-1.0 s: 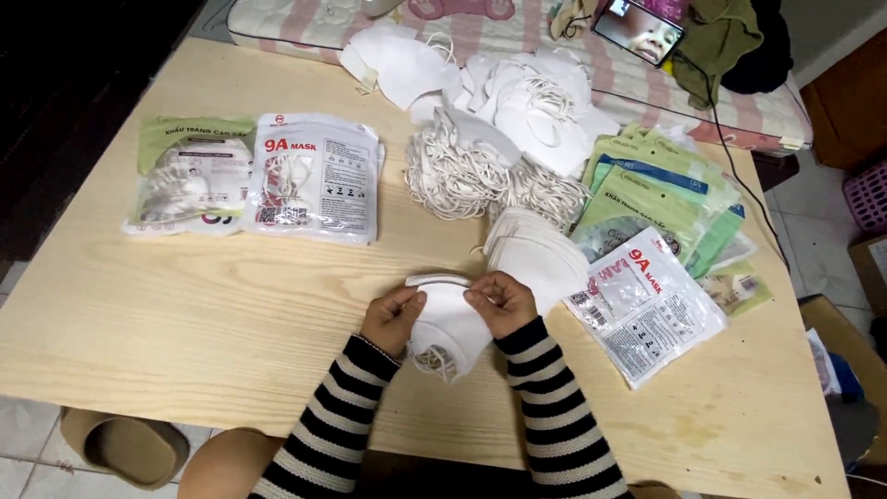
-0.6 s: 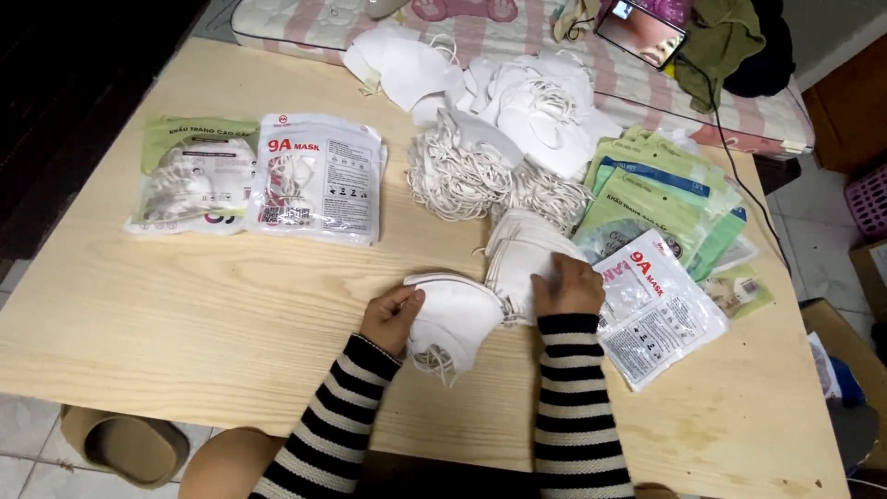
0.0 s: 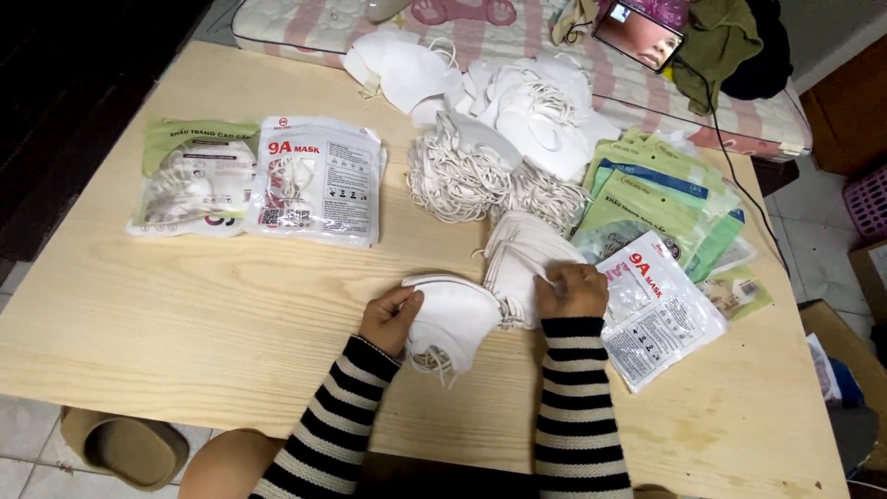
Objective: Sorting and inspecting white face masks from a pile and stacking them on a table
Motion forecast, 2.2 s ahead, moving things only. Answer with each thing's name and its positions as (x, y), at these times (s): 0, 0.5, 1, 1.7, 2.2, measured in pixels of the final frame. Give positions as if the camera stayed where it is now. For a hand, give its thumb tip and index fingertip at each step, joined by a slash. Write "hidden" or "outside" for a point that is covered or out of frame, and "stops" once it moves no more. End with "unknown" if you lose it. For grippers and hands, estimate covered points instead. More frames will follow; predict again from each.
white folded face mask: (535, 274) (472, 327) (451, 325) stops
right hand: (539, 276)/(554, 279) (486, 309)/(490, 284) (465, 309)/(473, 290) (536, 282)/(554, 262) (544, 272)/(551, 266)

